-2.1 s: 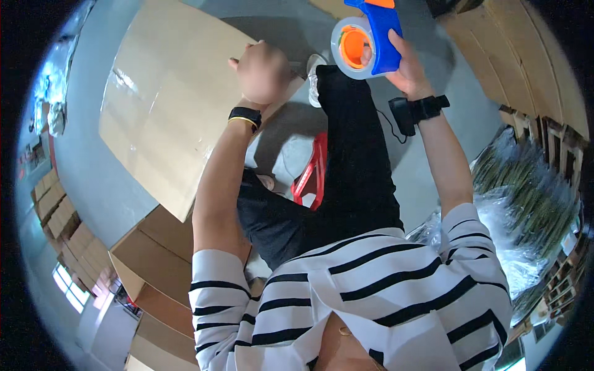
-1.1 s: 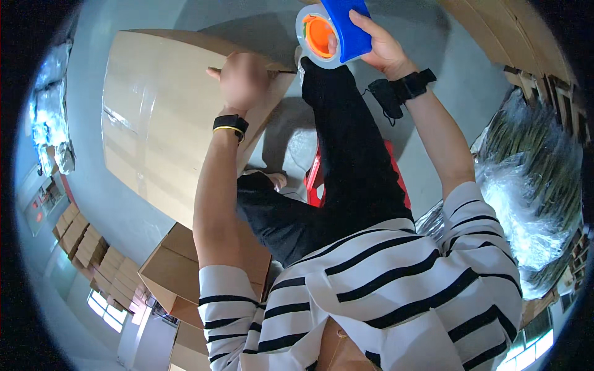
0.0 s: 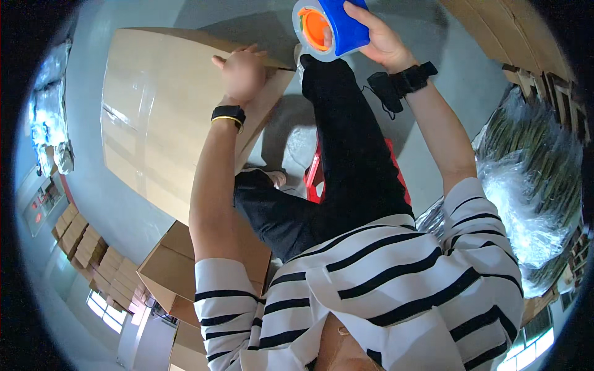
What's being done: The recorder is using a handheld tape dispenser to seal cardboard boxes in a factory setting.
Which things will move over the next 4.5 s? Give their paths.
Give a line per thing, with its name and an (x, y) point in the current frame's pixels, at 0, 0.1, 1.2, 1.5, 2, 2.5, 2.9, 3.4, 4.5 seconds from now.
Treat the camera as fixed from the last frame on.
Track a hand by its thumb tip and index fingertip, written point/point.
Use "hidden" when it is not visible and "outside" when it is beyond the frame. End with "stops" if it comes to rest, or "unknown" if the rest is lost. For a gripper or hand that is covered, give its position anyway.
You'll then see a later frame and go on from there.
blue and orange tape dispenser: (330, 28) (330, 28) (245, 2) (204, 0) outside outside outside (224, 22) (214, 240)
large taped cardboard box: (175, 116) (174, 115) (198, 102) (193, 102) (183, 99) (163, 107) (173, 107) stops
left hand: (259, 69)/(260, 56) (258, 67)/(259, 51) (193, 226)/(191, 222) (154, 204)/(161, 200) (119, 183)/(136, 186) (149, 221)/(150, 209) (168, 240)/(169, 225) (171, 229)/(156, 247) (184, 281)/(181, 268)
right hand: (347, 4)/(325, 3) (346, 5)/(324, 3) (235, 11)/(241, 4) (194, 12)/(198, 3) (179, 10)/(187, 5) (191, 17)/(195, 7) (232, 6)/(230, 2) (242, 47)/(233, 24) (247, 257)/(222, 237)

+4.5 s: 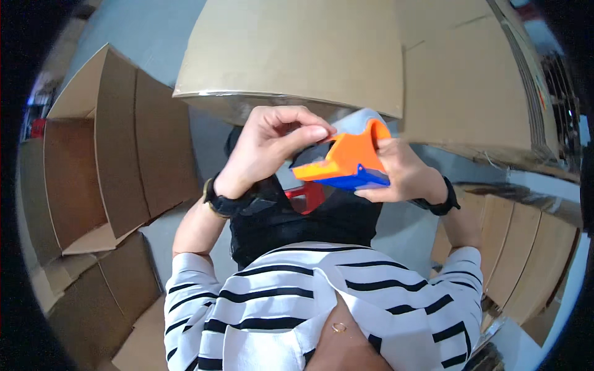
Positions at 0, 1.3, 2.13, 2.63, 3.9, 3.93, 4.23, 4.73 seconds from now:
blue and orange tape dispenser: (347, 156) (256, 80) (260, 78) (260, 79) (263, 76) (262, 76) (306, 76) (448, 132)
left hand: (321, 134)/(330, 127) (173, 86)/(176, 89) (185, 96)/(187, 99) (166, 103)/(177, 107) (208, 107)/(185, 72) (209, 107)/(185, 71) (206, 102)/(182, 69) (189, 105)/(188, 70)
right hand: (359, 191)/(362, 164) (270, 82)/(269, 83) (272, 81)/(271, 82) (275, 83)/(273, 84) (269, 80)/(270, 79) (267, 80)/(268, 79) (322, 79)/(318, 81) (468, 147)/(461, 141)

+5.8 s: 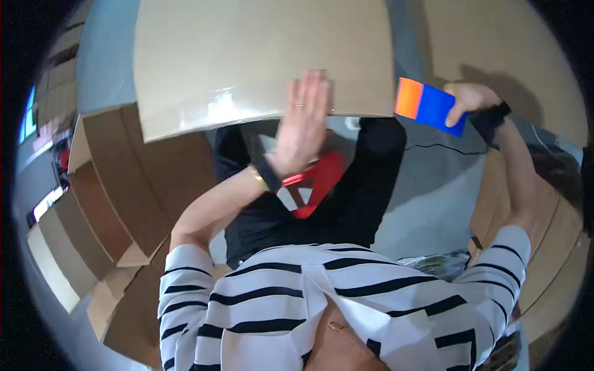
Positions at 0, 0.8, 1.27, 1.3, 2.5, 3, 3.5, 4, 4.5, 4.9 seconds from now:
blue and orange tape dispenser: (430, 106) (427, 92) (424, 102) (422, 101) (190, 123) (460, 144) (433, 138) (429, 126) stops
large taped cardboard box: (265, 60) (262, 52) (253, 34) (254, 30) (270, 50) (252, 56) (241, 72) (240, 81) stops
left hand: (317, 119)/(320, 83) (175, 133)/(160, 109) (371, 118)/(409, 54) (369, 116)/(410, 56) (144, 143)/(103, 105) (136, 138)/(115, 112) (152, 142)/(134, 122) (312, 150)/(305, 126) (360, 138)/(346, 132) (348, 136)/(341, 134)
right hand: (451, 127)/(445, 113) (450, 116)/(439, 91) (439, 123)/(428, 116) (437, 122)/(428, 115) (191, 135)/(212, 118) (482, 178)/(477, 146) (460, 169)/(457, 149) (457, 154)/(445, 139) (458, 151)/(446, 139) (453, 151)/(442, 140)

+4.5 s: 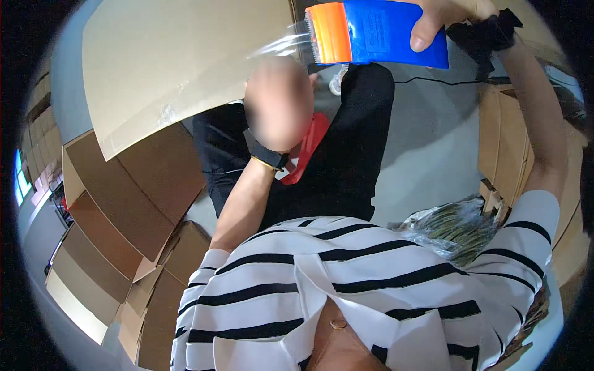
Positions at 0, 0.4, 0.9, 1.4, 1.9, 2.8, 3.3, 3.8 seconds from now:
blue and orange tape dispenser: (373, 33) (371, 37) (356, 38) (342, 45) (346, 52) (328, 24) (314, 43) (347, 51)
large taped cardboard box: (190, 58) (191, 58) (188, 59) (176, 65) (181, 67) (185, 74) (186, 81) (189, 77)
left hand: (313, 78)/(295, 74) (298, 78)/(291, 78) (295, 85)/(282, 79) (273, 106)/(284, 81) (274, 107)/(288, 93) (154, 125)/(122, 108) (158, 125)/(123, 109) (153, 123)/(134, 101)
right hand: (416, 53)/(404, 51) (410, 54)/(399, 53) (394, 51)/(384, 51) (378, 58)/(363, 60) (377, 63)/(365, 66) (396, 47)/(365, 29) (394, 73)/(364, 41) (406, 82)/(379, 52)

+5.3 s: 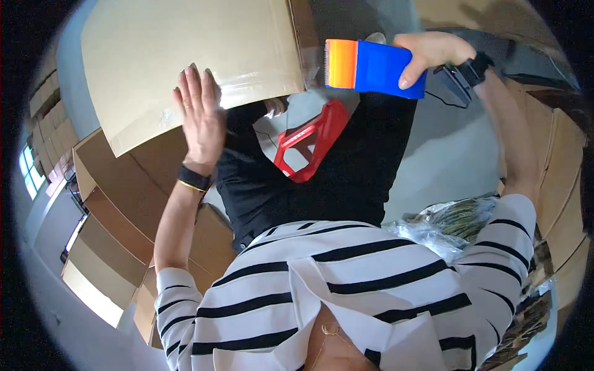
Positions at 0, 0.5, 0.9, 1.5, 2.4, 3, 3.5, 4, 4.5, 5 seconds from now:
blue and orange tape dispenser: (373, 68) (367, 59) (361, 60) (90, 195) (445, 78) (392, 57) (426, 54) (425, 59) (327, 41) outside
large taped cardboard box: (195, 60) (187, 38) (178, 33) (172, 77) (199, 46) (189, 56) (184, 64) (185, 40) (156, 51) (138, 75)
left hand: (218, 97)/(206, 67) (260, 80)/(262, 38) (284, 76)/outside (117, 190)/(45, 167) (114, 164)/(89, 146) (131, 149)/(110, 139) (330, 76)/(359, 31) (337, 74)/(366, 27) (229, 94)/(233, 37) (182, 93)/(160, 27)
right hand: (405, 90)/(396, 77) (389, 80)/(381, 72) (378, 75)/(368, 65) (85, 224)/(101, 183) (481, 115)/(473, 94) (421, 76)/(415, 65) (448, 74)/(440, 61) (443, 78)/(440, 65) (350, 57)/(348, 43) (370, 25)/(358, 4)

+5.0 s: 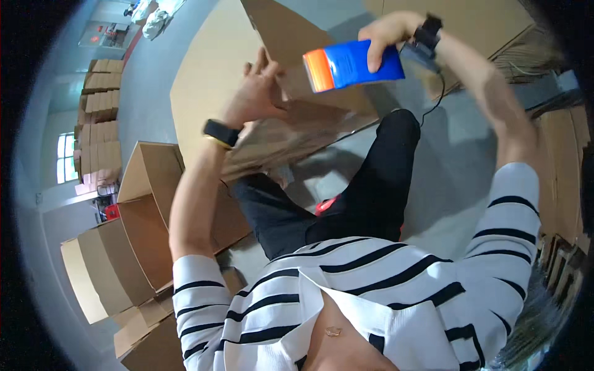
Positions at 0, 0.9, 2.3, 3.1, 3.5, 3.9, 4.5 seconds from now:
blue and orange tape dispenser: (353, 65) (371, 91) (374, 68) (380, 91) (383, 98) (378, 98) (389, 109)
large taped cardboard box: (260, 88) (267, 104) (258, 106) (255, 100) (251, 97) (255, 94) (269, 96)
left hand: (279, 111)/(281, 69) (167, 157)/(167, 146) (161, 163)/(163, 163) (160, 154)/(165, 163) (158, 157)/(162, 162) (161, 157)/(163, 160) (171, 153)/(178, 152)
right hand: (371, 74)/(369, 71) (397, 100)/(397, 93) (383, 62)/(373, 61) (406, 93)/(391, 91) (402, 104)/(388, 102) (401, 102)/(388, 100) (412, 108)/(397, 105)

